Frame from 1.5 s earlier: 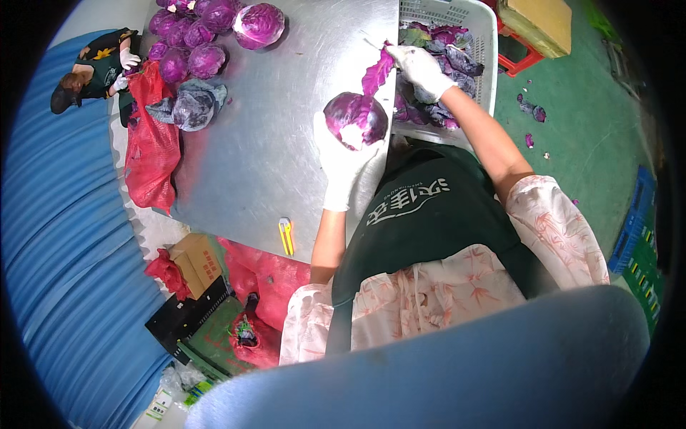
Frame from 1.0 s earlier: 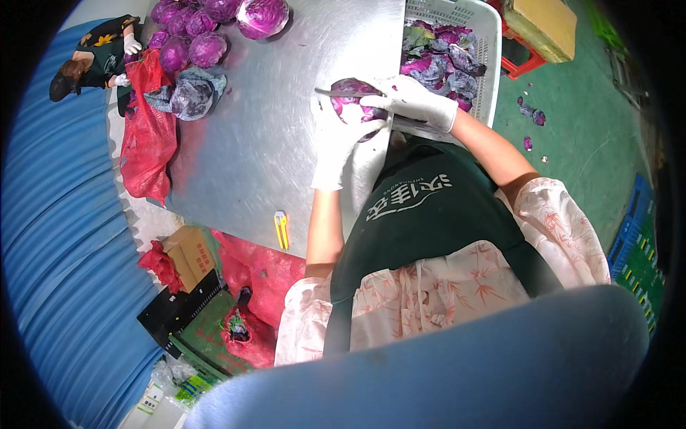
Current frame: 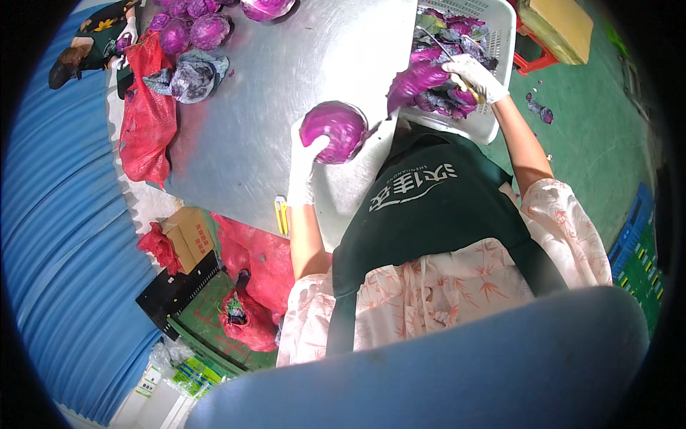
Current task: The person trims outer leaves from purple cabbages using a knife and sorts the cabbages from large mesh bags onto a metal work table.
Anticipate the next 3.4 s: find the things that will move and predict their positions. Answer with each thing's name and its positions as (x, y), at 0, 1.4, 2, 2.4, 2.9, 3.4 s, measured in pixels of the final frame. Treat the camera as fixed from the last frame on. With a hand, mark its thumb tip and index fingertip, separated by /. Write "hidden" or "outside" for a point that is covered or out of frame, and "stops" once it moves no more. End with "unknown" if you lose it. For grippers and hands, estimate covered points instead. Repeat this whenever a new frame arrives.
purple cabbage: (334, 132) (270, 75) (249, 3) outside stops
purple cabbage: (193, 78) (193, 78) (193, 78) (187, 86) (253, 92) (354, 82)
purple cabbage with white stem: (268, 6) (268, 6) outside outside stops
curved trimming knife: (444, 51) (351, 44) outside outside (252, 56) (379, 27)
large purple cabbage leaf: (416, 84) (432, 53) hidden hidden hidden hidden
left hand: (329, 138)/(310, 115) (239, 83)/(266, 71) (226, 10)/(247, 5) (187, 74)/(174, 96) (235, 110)/(245, 86) (364, 91)/(336, 50)
right hand: (443, 66)/(450, 76) (364, 59)/(354, 43) outside (267, 5)/outside (280, 86)/(257, 41) (374, 55)/(382, 50)

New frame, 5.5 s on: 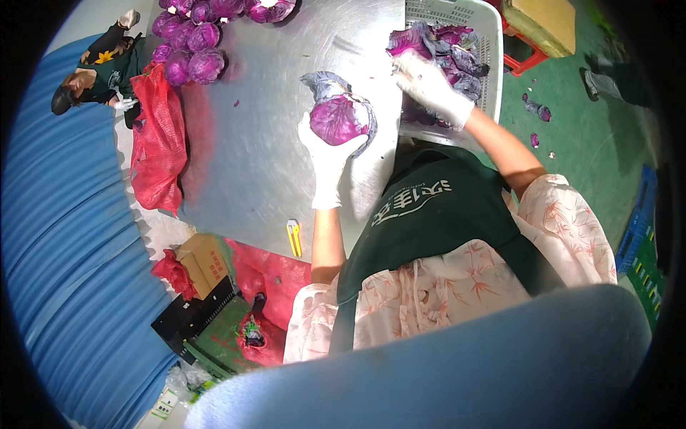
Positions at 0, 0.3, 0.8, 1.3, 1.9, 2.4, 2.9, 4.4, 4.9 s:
purple cabbage: (339, 118) (339, 114) (349, 109) (343, 106) (341, 107) (346, 103) (319, 124) (355, 115) (357, 108)
curved trimming knife: (392, 64) (367, 103) (375, 93) (370, 83) (354, 76) (341, 71) (424, 85) (384, 77) (371, 92)
left hand: (366, 141)/(305, 116) (365, 131)/(303, 112) (367, 128)/(318, 104) (342, 109)/(301, 104) (362, 114)/(303, 110) (362, 115)/(305, 99) (318, 124)/(284, 117) (376, 120)/(314, 107) (381, 116)/(326, 93)
right hand: (403, 56)/(405, 46) (390, 118)/(391, 115) (379, 109)/(374, 102) (379, 94)/(362, 72) (423, 82)/(419, 72) (348, 80)/(349, 76) (413, 64)/(417, 73) (392, 83)/(394, 66) (375, 103)/(367, 92)

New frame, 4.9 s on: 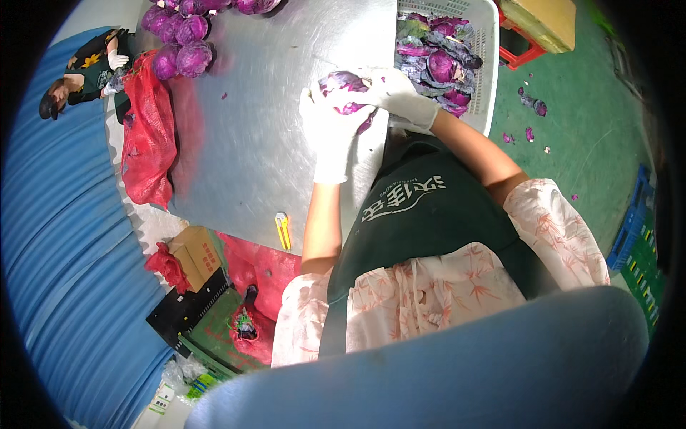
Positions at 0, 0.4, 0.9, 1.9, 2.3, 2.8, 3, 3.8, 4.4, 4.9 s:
purple cabbage: (345, 100) (325, 104) (341, 97) (332, 102) (336, 99) (309, 116) (324, 107) (336, 104) (332, 116) (335, 116)
curved trimming knife: (359, 84) (427, 63) (344, 84) (377, 32) (358, 78) (426, 49) (410, 54) (338, 85) (386, 44) (320, 84)
purple cabbage leaf: hidden hidden hidden hidden hidden (410, 78) (442, 66) hidden hidden hidden
left hand: (370, 109)/(312, 85) (326, 110)/(298, 96) (374, 112)/(307, 91) (363, 119)/(301, 101) (365, 115)/(304, 95) (309, 117)/(285, 107) (343, 115)/(292, 99) (367, 122)/(298, 101) (353, 145)/(295, 112) (354, 148)/(303, 101)
right hand: (363, 94)/(356, 83) (422, 69)/(424, 78) (361, 90)/(351, 77) (378, 54)/(383, 45) (361, 94)/(363, 88) (418, 57)/(419, 49) (370, 73)/(371, 56) (369, 95)/(355, 86) (394, 52)/(397, 49) (335, 101)/(336, 91)

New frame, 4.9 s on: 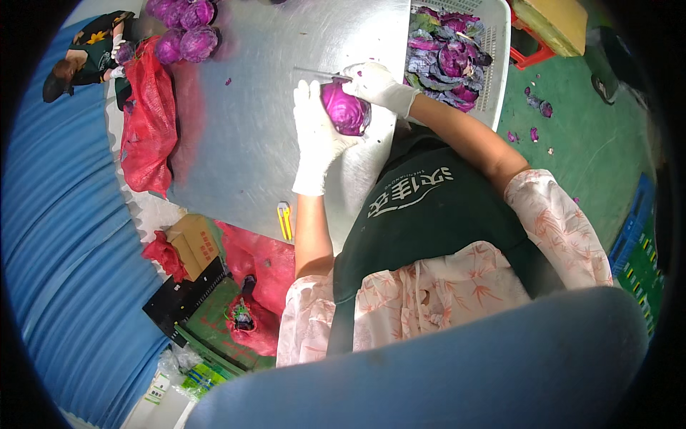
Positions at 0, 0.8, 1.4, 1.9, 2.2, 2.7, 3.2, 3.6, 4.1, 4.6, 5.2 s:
purple cabbage: (343, 107) (315, 105) (314, 118) (340, 102) (326, 122) (313, 142) (278, 100) (261, 41) (218, 7) stops
curved trimming knife: (327, 74) (365, 63) (356, 71) (338, 67) (348, 48) (421, 28) (354, 63) (356, 58) (346, 62) outside (359, 24)
yellow utility knife: (285, 221) (285, 221) (285, 221) (285, 221) (285, 221) (285, 221) (285, 221) (285, 221) (285, 221) (285, 210) (357, 68)
purple cabbage leaf: hidden hidden hidden hidden (346, 83) (419, 47) hidden hidden hidden hidden hidden
left hand: (361, 140)/(310, 91) (303, 118)/(299, 105) (291, 110)/(294, 98) (315, 109)/(315, 106) (344, 123)/(284, 106) (299, 153)/(286, 132) (256, 116)/(267, 91) (223, 60)/(250, 43) (270, 75)/(271, 72) (289, 220)/(276, 216) (353, 92)/(326, 80)
right hand: (342, 92)/(343, 81) (384, 68)/(380, 49) (360, 87)/(357, 71) (357, 90)/(350, 80) (357, 77)/(355, 81) (427, 49)/(423, 30) (374, 72)/(365, 54) (381, 72)/(374, 57) (377, 69)/(370, 55) (367, 9)/outside (360, 56)/(353, 41)

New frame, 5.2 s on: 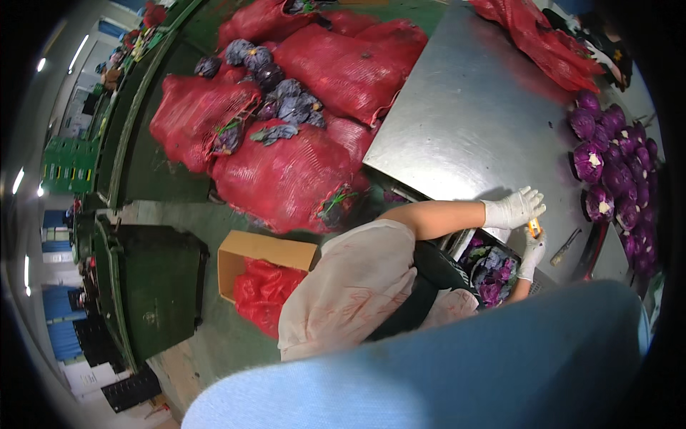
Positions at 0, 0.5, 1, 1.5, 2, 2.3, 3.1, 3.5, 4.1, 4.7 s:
yellow utility knife: (533, 225) (550, 235) hidden hidden hidden hidden hidden hidden hidden hidden
untrimmed dark cabbage: (294, 108) (294, 108) (294, 108) (302, 104) (291, 96) (282, 86) (555, 77) stops
untrimmed purple cabbage: hidden hidden hidden hidden (321, 127) (328, 76) (553, 101) stops
untrimmed blue-grey cabbage: hidden (290, 89) (290, 89) (290, 89) (290, 89) (290, 89) (285, 92) (296, 106) (296, 106) (506, 106)
untrimmed blue-grey cabbage: hidden hidden hidden hidden hidden hidden hidden (310, 113) (320, 104) (540, 102)
left hand: (525, 217)/(542, 205) (330, 165)/(324, 158) (297, 102)/(289, 115) (319, 108)/(295, 107) (286, 101)/(291, 104) (281, 97)/(284, 94) (310, 76)/(304, 79) (306, 93)/(283, 96) (300, 83)/(286, 83) (381, 46)/(378, 46)
right hand: (528, 228)/(537, 227) (536, 205)/(549, 205) (326, 121)/(329, 125) (336, 130)/(334, 139) (328, 136)/(321, 133) (357, 86)/(347, 93) (440, 73)/(441, 70) (319, 104)/(322, 117) (334, 100)/(321, 105) (521, 107)/(531, 112)

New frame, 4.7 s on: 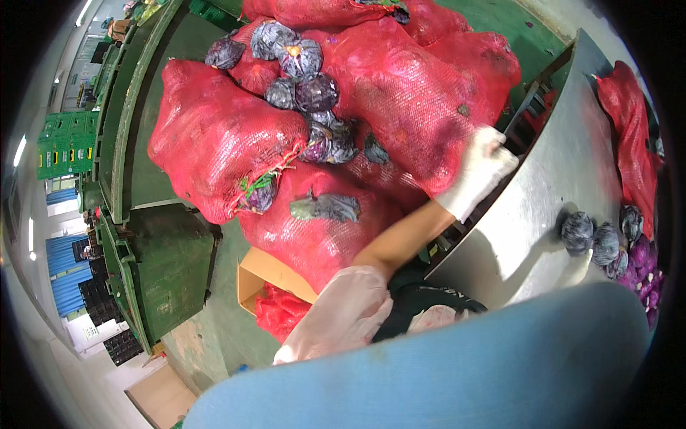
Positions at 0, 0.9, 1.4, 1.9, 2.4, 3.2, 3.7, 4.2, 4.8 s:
untrimmed pale cabbage with orange stem: (301, 58) (308, 62) (335, 54) (340, 40) (333, 52) (565, 193) (608, 194) stops
untrimmed dark purple cabbage: (316, 93) (313, 96) (323, 92) (325, 78) (317, 92) (582, 233) (608, 260) stops
untrimmed cabbage with yellow stem: (340, 145) (340, 145) (340, 145) (340, 145) (340, 145) (340, 145) (340, 145) (346, 154) (357, 169)
left hand: (506, 153)/(498, 142) (295, 55)/(298, 59) (327, 47)/(319, 58) (334, 28)/(339, 34) (313, 41)/(318, 42) (544, 162)/(554, 177) (353, 147)/(355, 148) (321, 147)/(310, 148) (319, 148)/(319, 149)
right hand: (590, 250)/(593, 251) (333, 96)/(322, 101) (359, 91)/(329, 104) (336, 88)/(321, 93) (340, 95)/(315, 90) (592, 252)/(588, 241) (523, 151)/(532, 133) (361, 132)/(346, 134) (359, 164)/(347, 154)

